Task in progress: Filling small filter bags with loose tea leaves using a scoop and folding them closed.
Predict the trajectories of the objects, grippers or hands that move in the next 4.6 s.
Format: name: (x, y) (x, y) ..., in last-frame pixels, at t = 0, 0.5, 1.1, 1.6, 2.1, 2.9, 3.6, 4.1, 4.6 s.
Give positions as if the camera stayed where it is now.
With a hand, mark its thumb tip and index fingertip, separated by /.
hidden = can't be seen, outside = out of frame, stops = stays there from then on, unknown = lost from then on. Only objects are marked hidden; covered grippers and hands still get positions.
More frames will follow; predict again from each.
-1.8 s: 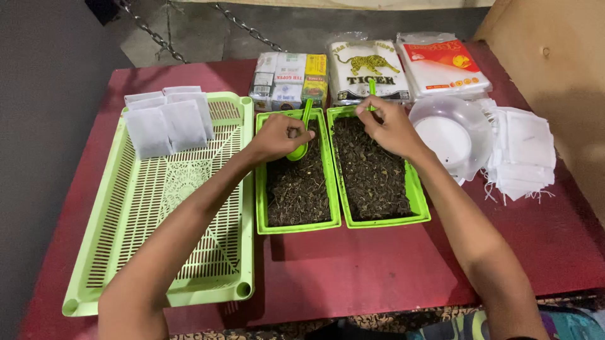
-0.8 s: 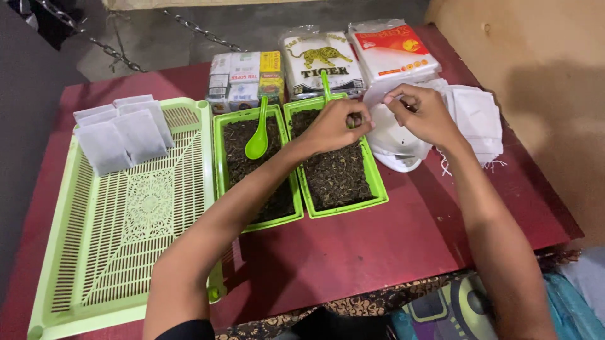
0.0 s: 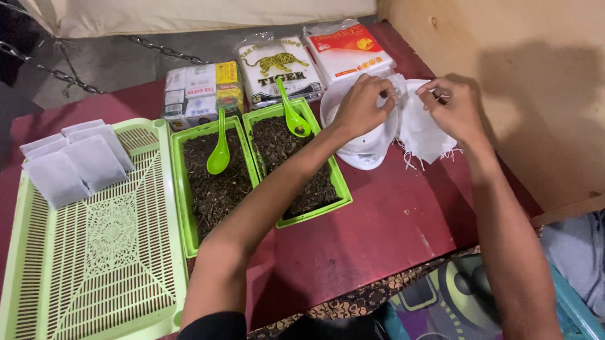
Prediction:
small white filter bag: (424, 127) (424, 127) (434, 117) (418, 108) (303, 115) (227, 142) (226, 130) (215, 133) (198, 126)
left hand: (393, 100)/(392, 99) (411, 99)/(410, 83) (410, 106)/(409, 108) (410, 94)/(409, 93) (317, 94)/(304, 97) (252, 117)/(254, 111) (244, 114)/(241, 113) (232, 113)/(230, 105) (215, 102)/(212, 104)
right hand: (424, 91)/(418, 89) (431, 96)/(439, 88) (480, 93)/(489, 88) (429, 77)/(432, 83) (323, 99)/(326, 69) (263, 129)/(264, 134) (253, 124)/(245, 81) (250, 115)/(260, 98) (242, 129)/(251, 134)

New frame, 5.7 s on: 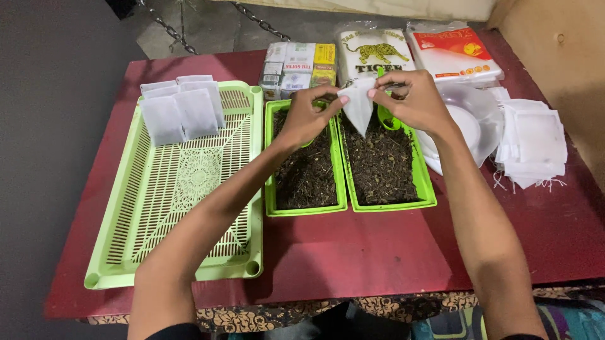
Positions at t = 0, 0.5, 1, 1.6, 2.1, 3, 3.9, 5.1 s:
green plastic scoop: (386, 111) (384, 106) (380, 102) (380, 105) (379, 114) (383, 85) (377, 93) (380, 94)
small white filter bag: (358, 105) (336, 104) (333, 104) (335, 110) (334, 108) (344, 103) (337, 109) (329, 129)
left hand: (342, 99)/(345, 93) (319, 99)/(324, 92) (320, 98)/(317, 94) (320, 108)/(315, 106) (318, 100)/(318, 98) (330, 106)/(335, 92) (324, 103)/(327, 99) (326, 121)/(325, 108)
right hand: (374, 91)/(371, 87) (384, 93)/(390, 84) (380, 99)/(385, 91) (376, 105)/(383, 97) (370, 105)/(375, 95) (389, 70)/(395, 74) (383, 77)/(387, 84) (386, 78)/(393, 89)

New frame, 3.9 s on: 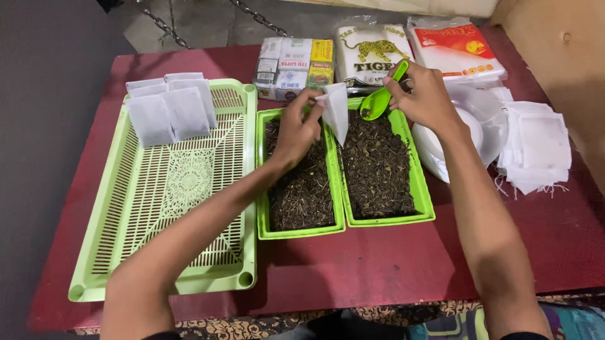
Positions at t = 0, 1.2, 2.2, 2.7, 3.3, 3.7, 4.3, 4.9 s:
green plastic scoop: (380, 98) (382, 99) (388, 101) (386, 102) (389, 94) (386, 83) (364, 87) (348, 96)
small white filter bag: (336, 111) (327, 133) (330, 125) (331, 119) (331, 123) (331, 125) (330, 131) (328, 132)
left hand: (322, 105)/(325, 100) (324, 124)/(323, 110) (324, 121)/(321, 112) (323, 121)/(321, 107) (324, 122)/(322, 112) (326, 123)/(323, 115) (324, 124)/(321, 114) (322, 120)/(320, 112)
right hand: (385, 78)/(389, 85) (388, 79)/(396, 90) (397, 76)/(397, 81) (395, 75)/(399, 83) (403, 67)/(404, 73) (410, 52)/(412, 59) (378, 70)/(380, 80) (366, 87)/(360, 82)

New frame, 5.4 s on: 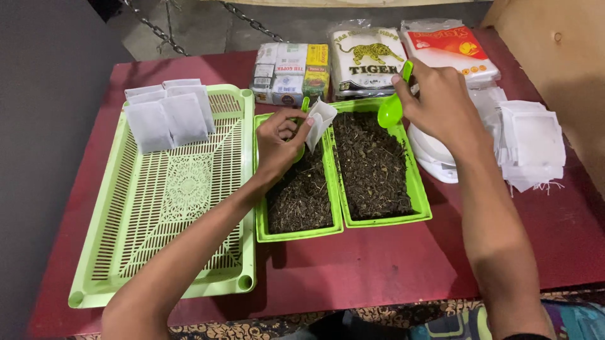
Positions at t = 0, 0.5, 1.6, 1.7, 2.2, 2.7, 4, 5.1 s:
green plastic scoop: (393, 106) (370, 94) (358, 106) (359, 106) (362, 109) (361, 108) (366, 121) (381, 117)
right hand: (396, 81)/(412, 84) (378, 80)/(378, 83) (369, 100)/(362, 96) (369, 100)/(362, 96) (372, 101)/(365, 99) (372, 98)/(368, 96) (377, 119)/(367, 118) (383, 103)/(392, 111)

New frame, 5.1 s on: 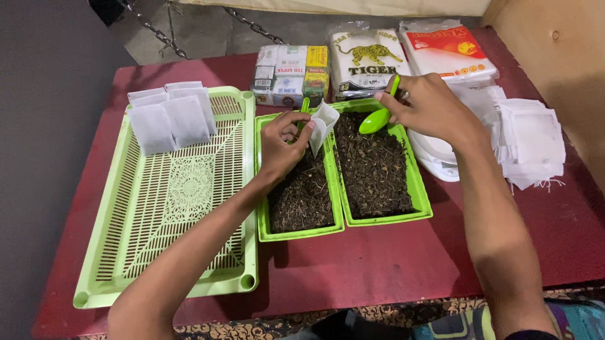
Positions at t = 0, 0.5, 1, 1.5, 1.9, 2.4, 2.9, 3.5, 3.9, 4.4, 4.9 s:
green plastic scoop: (379, 116) (377, 138) (377, 122) (374, 137) (378, 132) (374, 127) (375, 117) (379, 110) (382, 125) (374, 116) (375, 119)
right hand: (382, 101)/(390, 110) (378, 118)/(383, 126) (383, 108)/(391, 113) (376, 119)/(381, 126) (382, 116)/(391, 125) (374, 112)/(384, 117) (380, 106)/(384, 103) (391, 102)/(393, 100) (387, 114)/(396, 116) (382, 102)/(386, 104) (383, 108)/(384, 111)

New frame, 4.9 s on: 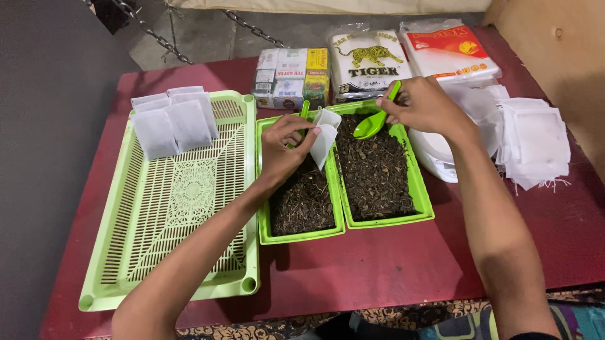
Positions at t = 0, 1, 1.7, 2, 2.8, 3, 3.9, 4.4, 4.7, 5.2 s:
green plastic scoop: (375, 120) (367, 122) (364, 118) (361, 120) (362, 125) (367, 124) (401, 89) (415, 76) (416, 74) (398, 77)
small white filter bag: (323, 136) (324, 136) (325, 135) (325, 136) (324, 136) (323, 138) (333, 134) (353, 119) (363, 117) (357, 118)
left hand: (315, 128)/(314, 122) (316, 127)/(315, 123) (316, 127)/(317, 121) (316, 127)/(317, 121) (316, 128)/(317, 122) (315, 128)/(316, 123) (327, 129)/(326, 123) (346, 116)/(345, 110) (355, 113)/(355, 106) (349, 115)/(348, 107)
right hand: (383, 110)/(384, 113) (374, 110)/(375, 111) (377, 105)/(379, 104) (377, 110)/(378, 110) (372, 111)/(368, 112) (375, 108)/(374, 111) (416, 64)/(416, 74) (435, 49)/(433, 54) (431, 50)/(430, 50) (410, 59)/(421, 64)

